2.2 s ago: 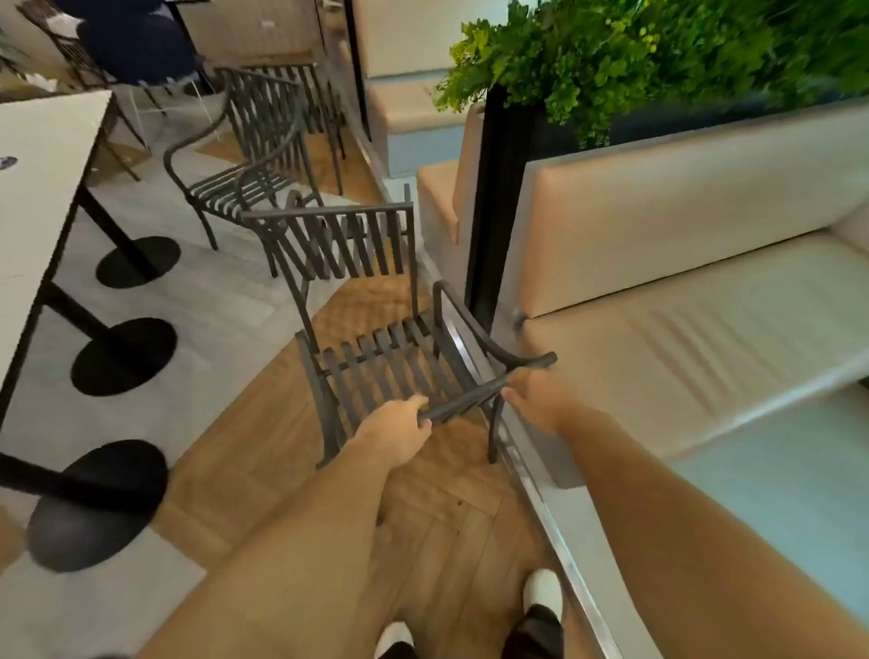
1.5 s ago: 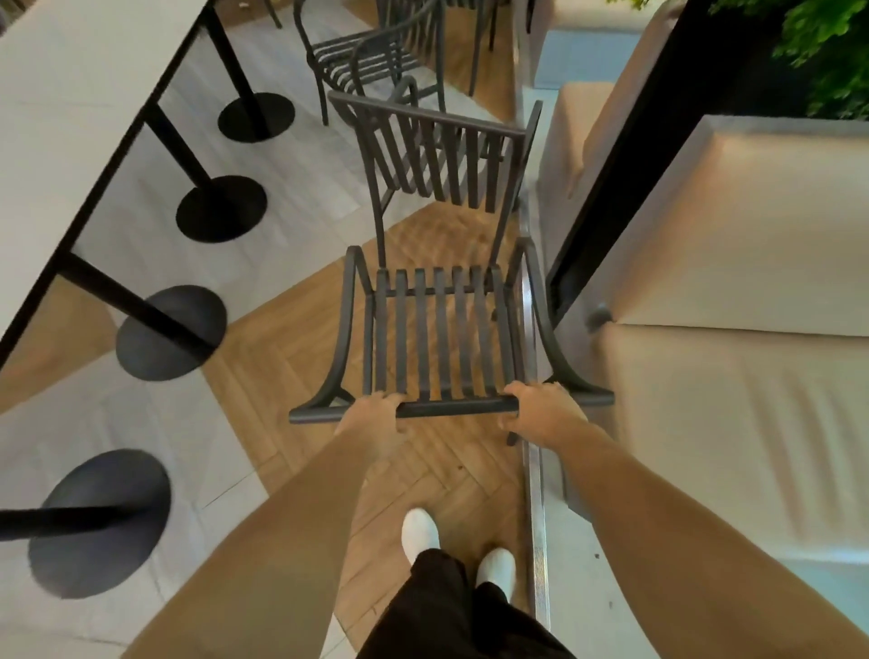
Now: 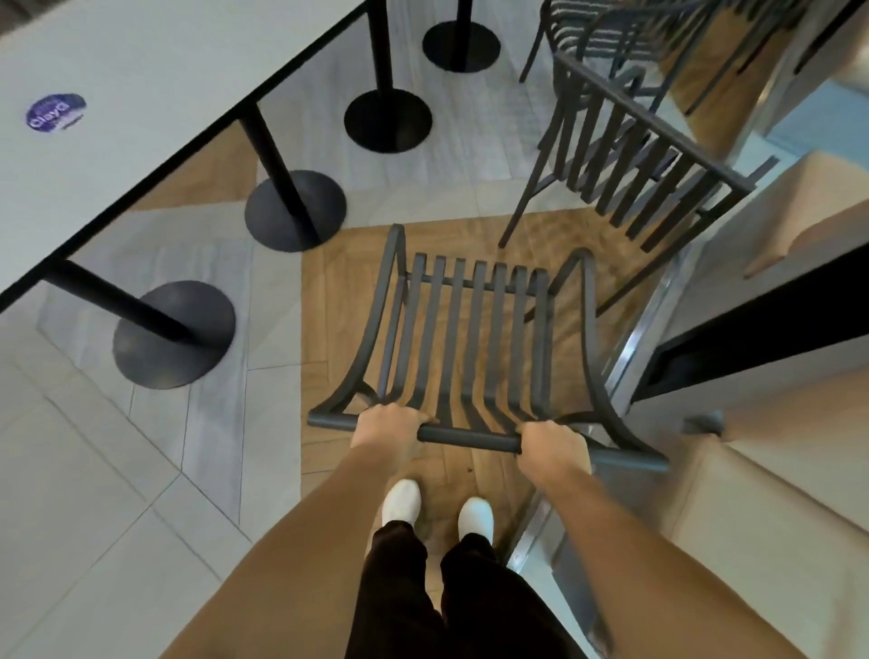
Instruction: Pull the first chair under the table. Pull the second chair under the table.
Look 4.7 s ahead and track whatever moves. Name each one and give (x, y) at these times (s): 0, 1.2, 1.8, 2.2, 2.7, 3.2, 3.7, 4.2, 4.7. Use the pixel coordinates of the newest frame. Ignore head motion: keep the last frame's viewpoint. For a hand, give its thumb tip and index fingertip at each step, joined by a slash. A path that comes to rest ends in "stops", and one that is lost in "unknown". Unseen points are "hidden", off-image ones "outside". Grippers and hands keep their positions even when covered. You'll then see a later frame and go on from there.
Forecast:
dark gray slatted metal armchair: (475, 351) (269, 451) (178, 466) (117, 424) (59, 378) (52, 363) (168, 375) stops
left hand: (415, 429)/(428, 417) (299, 559)/(300, 529) (209, 573)/(217, 533) (144, 520)/(159, 484) (91, 458)/(98, 433) (106, 423)/(101, 425) (244, 255)/(248, 254) (491, 175)/(481, 186) (602, 114)/(589, 132)
right hand: (529, 443)/(522, 440) (386, 464)/(375, 461) (300, 458)/(294, 460) (242, 416)/(231, 420) (180, 369)/(172, 373) (146, 375)/(158, 349) (337, 239)/(354, 252) (571, 190)/(576, 211) (664, 142)/(660, 160)

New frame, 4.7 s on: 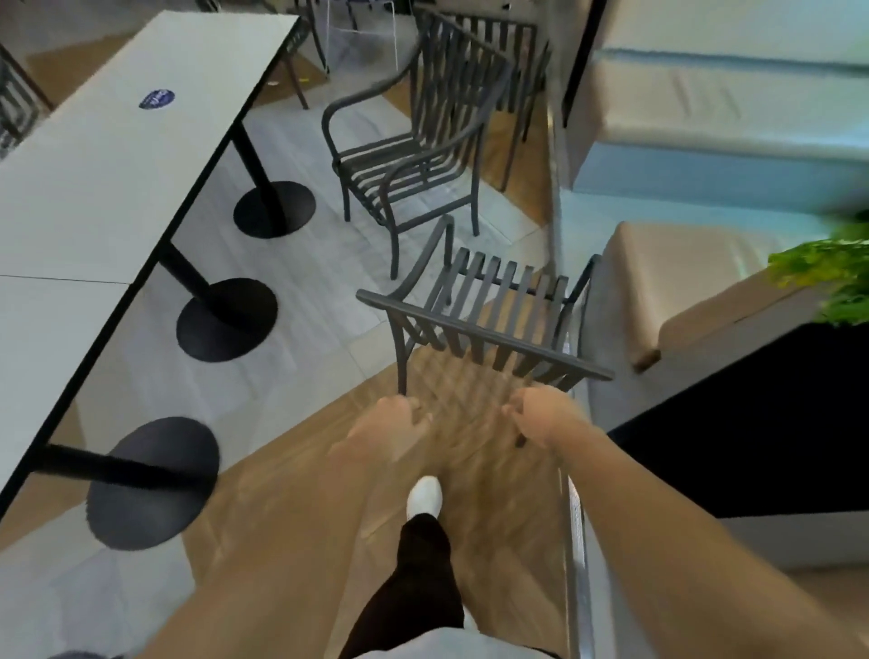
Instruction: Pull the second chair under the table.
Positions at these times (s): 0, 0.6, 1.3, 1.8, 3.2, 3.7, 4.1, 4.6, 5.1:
dark gray slatted metal armchair: (492, 319) (486, 311) (482, 312) (470, 328) (359, 508) (357, 564) (343, 555) (266, 539) (175, 521)
left hand: (428, 414)/(425, 417) (453, 326)/(452, 304) (429, 320)/(449, 320) (422, 351)/(440, 346) (428, 616)/(423, 579) outside/(434, 620) (434, 651)/(408, 611) (335, 623)/(322, 590) (219, 589)/(222, 564)
right hand: (507, 404)/(512, 409) (491, 345)/(503, 335) (507, 347)/(502, 347) (509, 368)/(499, 362) (474, 482)/(445, 493) (468, 516)/(450, 530) (447, 506)/(428, 523) (357, 486)/(339, 506) (261, 463)/(242, 483)

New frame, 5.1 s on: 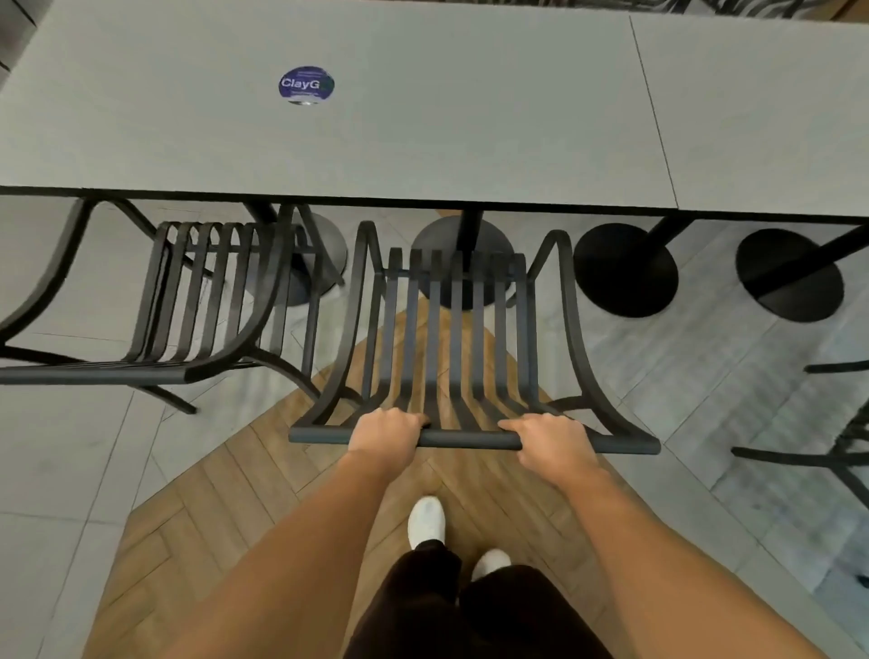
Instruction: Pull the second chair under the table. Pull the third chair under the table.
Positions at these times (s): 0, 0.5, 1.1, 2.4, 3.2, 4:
dark gray slatted metal armchair: (455, 351) (464, 331) (470, 319) (593, 338) stops
left hand: (406, 428)/(425, 417) (425, 401)/(439, 387) (515, 403)/(500, 401) outside outside outside
right hand: (522, 436)/(498, 413) (533, 406)/(507, 388) (575, 398)/(581, 393) outside outside outside

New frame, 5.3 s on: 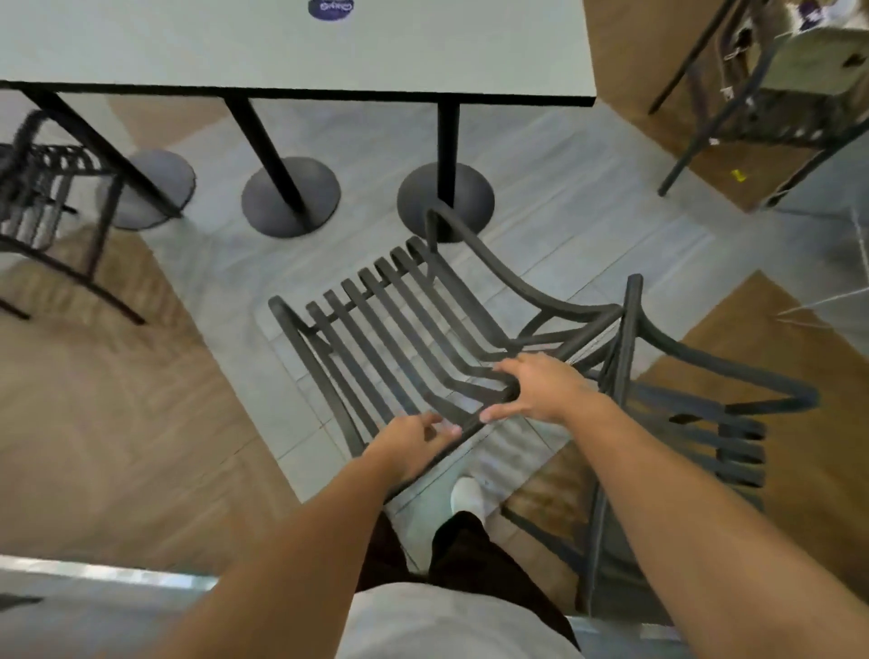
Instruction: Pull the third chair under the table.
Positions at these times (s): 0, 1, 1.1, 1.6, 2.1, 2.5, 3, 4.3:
dark gray slatted metal armchair: (421, 351) (377, 349) (363, 350) (317, 362) (281, 351) (265, 318) (238, 283) (197, 225)
left hand: (461, 428)/(443, 421) (335, 452)/(351, 427) (309, 456)/(325, 432) (208, 478)/(227, 452) (137, 454)/(159, 429) (111, 395)/(132, 372) (54, 320)/(82, 303) outside/(8, 201)
right hand: (479, 417)/(497, 367) (426, 414)/(431, 409) (405, 420)/(407, 417) (312, 434)/(313, 432) (235, 423)/(242, 416) (203, 364)/(209, 363) (143, 301)/(149, 303) (30, 218)/(60, 213)

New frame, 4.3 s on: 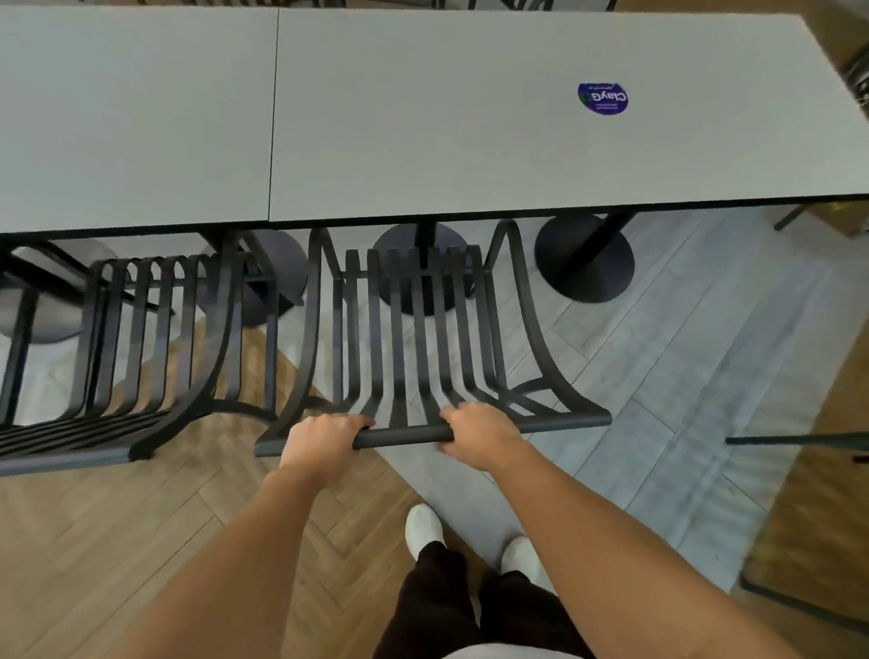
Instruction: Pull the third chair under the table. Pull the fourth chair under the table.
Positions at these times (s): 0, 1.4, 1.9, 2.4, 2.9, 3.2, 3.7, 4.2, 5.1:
dark gray slatted metal armchair: (418, 347) (451, 337) stops
dark gray slatted metal armchair: (835, 446) (835, 446) outside outside outside outside outside outside outside
left hand: (355, 431)/(372, 412) outside outside outside outside outside outside outside outside
right hand: (438, 440)/(447, 419) outside outside outside outside outside outside outside outside

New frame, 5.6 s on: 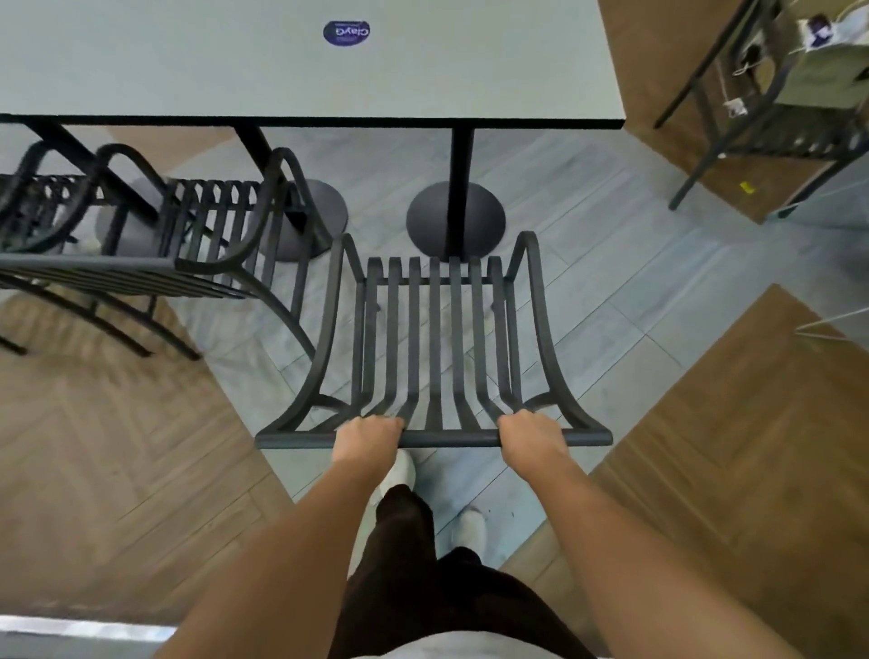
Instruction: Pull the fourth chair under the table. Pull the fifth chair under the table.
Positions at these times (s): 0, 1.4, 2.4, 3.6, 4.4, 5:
dark gray slatted metal armchair: (434, 351) (396, 193) (414, 174) (533, 116) hidden hidden
left hand: (383, 430)/(397, 424) (350, 252)/(365, 256) (422, 218)/(407, 222) (673, 79)/(657, 99) outside outside
right hand: (518, 433)/(510, 430) (465, 276)/(459, 277) (465, 209)/(485, 229) (731, 65)/(730, 78) outside outside

